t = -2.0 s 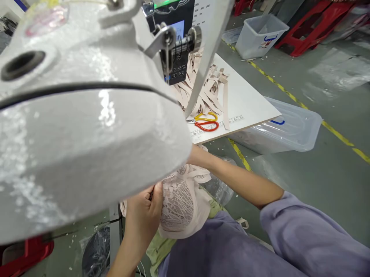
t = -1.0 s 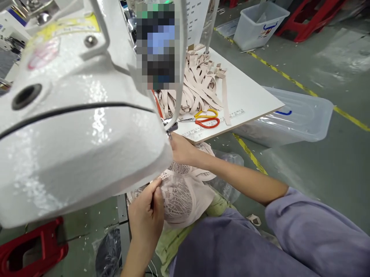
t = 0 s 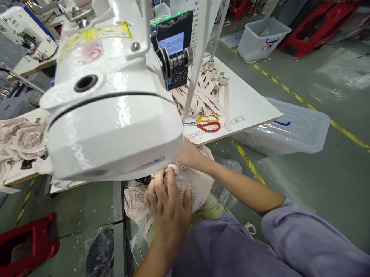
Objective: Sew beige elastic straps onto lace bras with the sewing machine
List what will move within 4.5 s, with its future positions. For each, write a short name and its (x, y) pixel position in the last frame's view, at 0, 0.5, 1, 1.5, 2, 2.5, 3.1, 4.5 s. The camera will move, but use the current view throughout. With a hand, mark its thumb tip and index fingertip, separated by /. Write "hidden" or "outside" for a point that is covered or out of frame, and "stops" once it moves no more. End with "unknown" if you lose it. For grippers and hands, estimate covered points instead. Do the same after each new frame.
beige lace bra: (190, 187) (189, 185) (186, 185) (179, 191) (180, 194) (182, 198) (168, 234) (177, 218)
left hand: (186, 188)/(172, 170) (180, 184)/(171, 168) (168, 186)/(156, 172) (156, 182)/(161, 175) (152, 187)/(159, 190) (153, 190)/(163, 188) (51, 227)/(46, 230) (169, 214)/(180, 205)
right hand: (163, 150)/(162, 149) (165, 148)/(164, 147) (167, 147)/(166, 144) (183, 177)/(177, 165) (196, 177)/(191, 178) (206, 193)/(207, 197) (212, 204)/(216, 207) (171, 199)/(173, 200)

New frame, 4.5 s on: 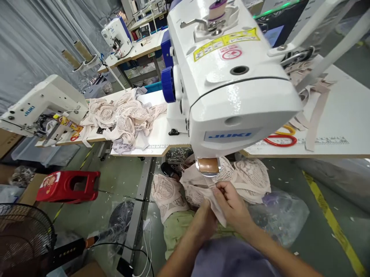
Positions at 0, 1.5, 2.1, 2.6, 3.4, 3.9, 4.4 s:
beige lace bra: (215, 206) (203, 188) (205, 188) (210, 191) (210, 186) (218, 189) (216, 188)
left hand: (210, 198)/(220, 198) (214, 190)/(212, 189) (218, 195)/(217, 192) (223, 202)/(223, 207) (222, 196)/(220, 203) (234, 200)/(234, 201) (232, 195)/(229, 197)
right hand: (212, 189)/(213, 191) (223, 200)/(219, 196) (223, 195)/(222, 194) (231, 203)/(231, 205) (237, 196)/(231, 194) (243, 200)/(240, 196) (236, 197)/(232, 198)

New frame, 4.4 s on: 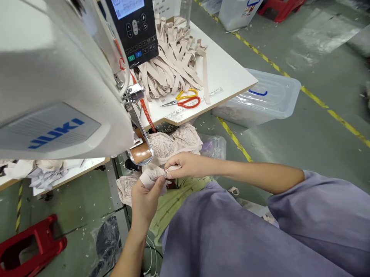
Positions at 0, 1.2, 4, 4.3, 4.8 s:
beige lace bra: (152, 177) (131, 164) (144, 160) (142, 160) (141, 161)
left hand: (164, 176)/(166, 178) (149, 179)/(138, 160) (145, 166)/(136, 149) (147, 167)/(137, 150) (144, 168)/(135, 152)

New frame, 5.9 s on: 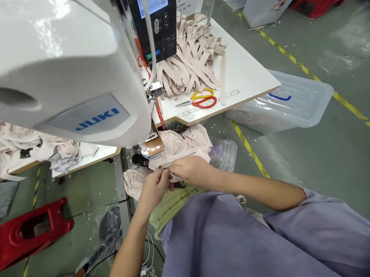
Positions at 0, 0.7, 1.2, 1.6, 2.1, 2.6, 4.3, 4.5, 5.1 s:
beige lace bra: (165, 163) (161, 164) (166, 160) (154, 167) (152, 167) (148, 168) (174, 188) (167, 189) (152, 154)
red and yellow scissors: (199, 99) (199, 99) (195, 100) (213, 150) (188, 174) (188, 178) (202, 97) stops
left hand: (170, 169)/(171, 183) (163, 170)/(168, 179) (156, 169)/(158, 179) (148, 171)/(152, 178) (153, 173)/(156, 179) (148, 171)/(152, 181) (160, 203)/(165, 170) (187, 225)/(160, 170) (163, 169)/(155, 148)
right hand: (174, 171)/(177, 174) (169, 172)/(164, 170) (203, 98)/(195, 93) (209, 154)/(201, 144) (185, 179)/(178, 171) (185, 187)/(177, 173) (170, 166)/(172, 170) (166, 163)/(166, 169) (151, 128)/(151, 128)

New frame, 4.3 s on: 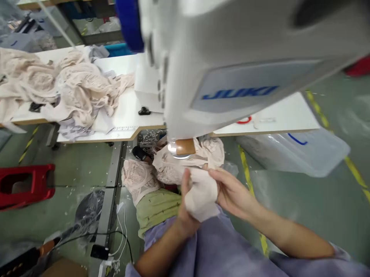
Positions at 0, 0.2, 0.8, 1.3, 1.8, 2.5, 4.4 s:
beige lace bra: (201, 194) (200, 194) (183, 152) (182, 153) (187, 157) (187, 152) (208, 174)
left hand: (184, 204)/(185, 171) (220, 240)/(190, 170) (189, 170)/(189, 145) (184, 167)/(181, 147) (184, 166)/(182, 155) (182, 166)/(180, 146) (219, 210)/(219, 177)
right hand: (207, 170)/(202, 174) (216, 166)/(207, 172) (197, 122)/(194, 123) (193, 122)/(191, 124) (193, 120)/(187, 121) (191, 120)/(191, 121) (218, 160)/(214, 164)

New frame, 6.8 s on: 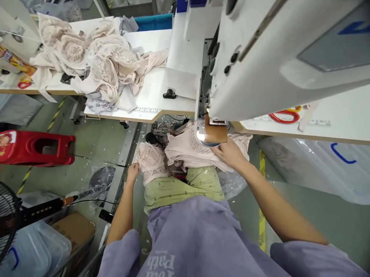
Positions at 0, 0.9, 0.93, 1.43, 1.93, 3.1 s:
beige lace bra: (151, 162) (172, 185) (172, 185) (180, 187) (268, 202) (240, 163)
left hand: (139, 160)/(136, 159) (146, 155)/(143, 153) (145, 154)/(141, 152) (161, 171)/(160, 164) (266, 194)/(255, 200) (226, 136)/(229, 123)
right hand: (210, 143)/(211, 135) (190, 202)/(185, 200) (191, 203)/(186, 200) (215, 205)/(204, 204) outside/(323, 229) (289, 120)/(274, 121)

